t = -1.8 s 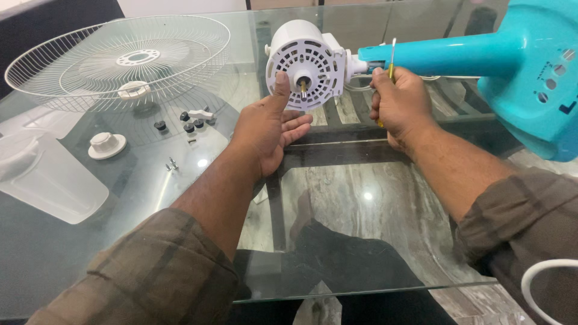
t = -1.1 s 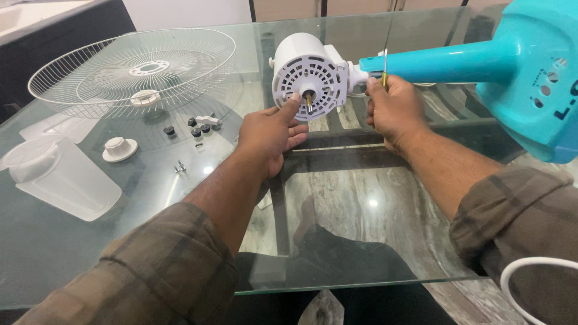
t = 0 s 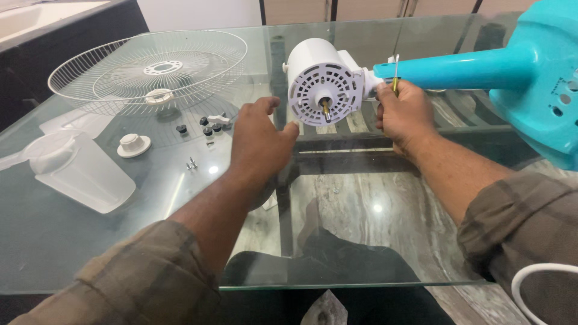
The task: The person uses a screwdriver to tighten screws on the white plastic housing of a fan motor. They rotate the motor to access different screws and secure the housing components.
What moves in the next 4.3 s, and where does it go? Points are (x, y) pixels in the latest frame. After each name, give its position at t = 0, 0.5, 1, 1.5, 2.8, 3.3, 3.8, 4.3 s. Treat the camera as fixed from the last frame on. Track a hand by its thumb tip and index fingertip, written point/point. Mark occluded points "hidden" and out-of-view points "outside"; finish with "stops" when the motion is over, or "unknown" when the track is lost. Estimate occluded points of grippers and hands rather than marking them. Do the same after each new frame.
yellow-handled screwdriver: (396, 82) (394, 83) (394, 85) (395, 83) (447, 92) (423, 98) (374, 123) (357, 131)
small metal screw: (210, 143) hidden hidden hidden hidden hidden (324, 114) (330, 120)
left hand: (293, 125)/(274, 101) (214, 146)/(200, 134) (209, 144)/(205, 143) (232, 123)/(232, 121) (296, 96)/(291, 97) (300, 105)/(298, 101) (323, 117)/(314, 114) (331, 122)/(326, 116)
right hand: (379, 84)/(373, 97) (377, 87)/(375, 100) (376, 90)/(372, 101) (378, 86)/(374, 98) (433, 72)/(424, 86) (410, 80)/(401, 82) (344, 114)/(353, 107) (333, 125)/(336, 112)

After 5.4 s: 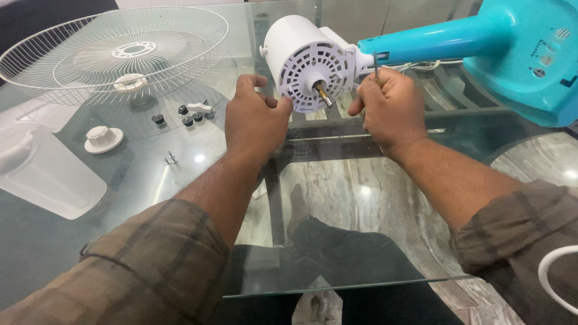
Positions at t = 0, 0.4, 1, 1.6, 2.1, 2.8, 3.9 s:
fan with white motor housing and teal stand: (310, 64) (310, 64) (312, 66) (315, 64) (322, 59) (310, 43) (311, 40)
yellow-handled screwdriver: (377, 78) (350, 104) (336, 118) (337, 115) (344, 112) (351, 96) (366, 92)
left hand: (287, 102)/(263, 85) (295, 105)/(271, 84) (305, 113)/(268, 71) (315, 122)/(281, 35) (314, 110)/(286, 33) (309, 90)/(255, 26) (312, 84)/(255, 38)
right hand: (364, 85)/(359, 98) (340, 116)/(348, 108) (333, 125)/(314, 93) (332, 113)/(318, 88) (335, 109)/(328, 82) (346, 106)/(344, 76) (341, 98)/(343, 97)

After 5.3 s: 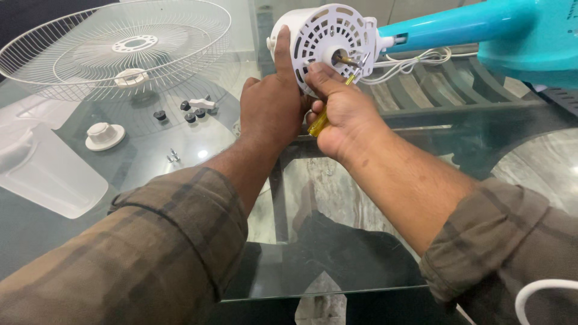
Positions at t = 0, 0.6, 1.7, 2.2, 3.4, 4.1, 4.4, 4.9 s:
yellow-handled screwdriver: (336, 97) (336, 95) (332, 97) (331, 96) (330, 101) (328, 104) (331, 115) (390, 78)
left hand: (308, 96)/(276, 30) (302, 97)/(274, 34) (298, 100)/(275, 36) (300, 101)/(275, 37) (301, 98)/(276, 37) (299, 103)/(279, 39) (302, 102)/(277, 40) (303, 103)/(273, 45)
right hand: (315, 68)/(316, 66) (314, 63)/(315, 70) (314, 68)/(315, 74) (312, 69)/(313, 75) (312, 62)/(314, 73) (311, 73)/(312, 80) (311, 95)/(310, 100) (365, 69)/(367, 76)

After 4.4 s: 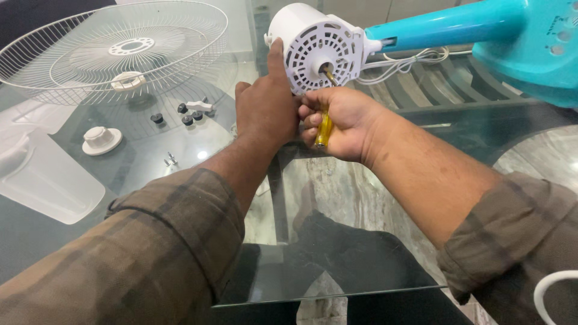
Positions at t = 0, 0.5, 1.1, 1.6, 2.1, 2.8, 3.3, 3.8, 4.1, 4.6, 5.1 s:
yellow-handled screwdriver: (327, 114) (385, 76) (345, 89) (333, 95) (309, 112) (310, 105) stops
small metal screw: hidden hidden hidden (292, 90) (274, 83) (282, 86) (285, 84) stops
left hand: (298, 101)/(272, 39) (299, 102)/(267, 44) (303, 93)/(301, 91) (289, 85)/(294, 93) (267, 79)/(275, 85) (273, 82)/(281, 86) (281, 84)/(287, 86) stops
right hand: (306, 94)/(306, 100) (360, 67)/(362, 74) (310, 96)/(310, 93) (304, 100)/(311, 101) (301, 109)/(306, 118) (305, 103)/(307, 119) (306, 100)/(310, 118) stops

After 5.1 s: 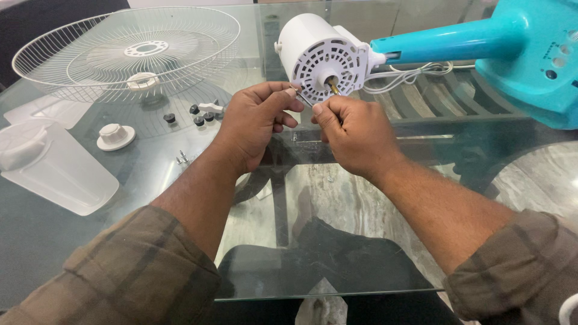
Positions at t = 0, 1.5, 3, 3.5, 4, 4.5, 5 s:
yellow-handled screwdriver: (320, 111) (319, 112) (322, 111) (322, 114) (364, 89) (352, 96) (356, 74)
right hand: (317, 107)/(317, 125) (316, 108)/(319, 126) (315, 111)/(322, 114) (315, 112)/(322, 119) (328, 96)/(349, 101) (332, 99)/(334, 113) (338, 73)/(349, 90)

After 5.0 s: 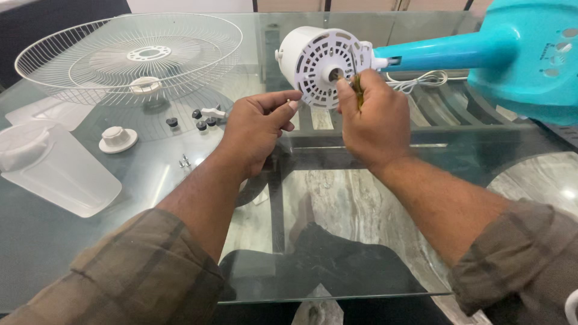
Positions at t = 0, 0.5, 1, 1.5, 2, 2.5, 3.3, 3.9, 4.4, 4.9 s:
fan with white motor housing and teal stand: (325, 66) (312, 52) (313, 58) (314, 56) (316, 56) (316, 57) (318, 58) (323, 54) (319, 47) (325, 55)
yellow-handled screwdriver: (357, 83) (361, 13) (354, 37) (352, 35) (354, 36) (367, 24) (398, 60) (380, 68) (377, 67) (400, 66)
left hand: (297, 105)/(304, 96) (290, 105)/(294, 93) (288, 74)/(287, 66) (303, 56)/(300, 47) (306, 56)/(300, 49) (304, 29)/(298, 28) (303, 28)/(289, 6) (299, 31)/(298, 21) (326, 96)/outside (342, 84)/outside
right hand: (339, 82)/(350, 98) (339, 10)/(361, 30) (321, 43)/(335, 41) (321, 41)/(335, 39) (320, 39)/(334, 39) (328, 30)/(346, 29) (373, 101)/(401, 74) (348, 89)/(375, 49) (345, 87)/(375, 37) (364, 74)/(385, 62)

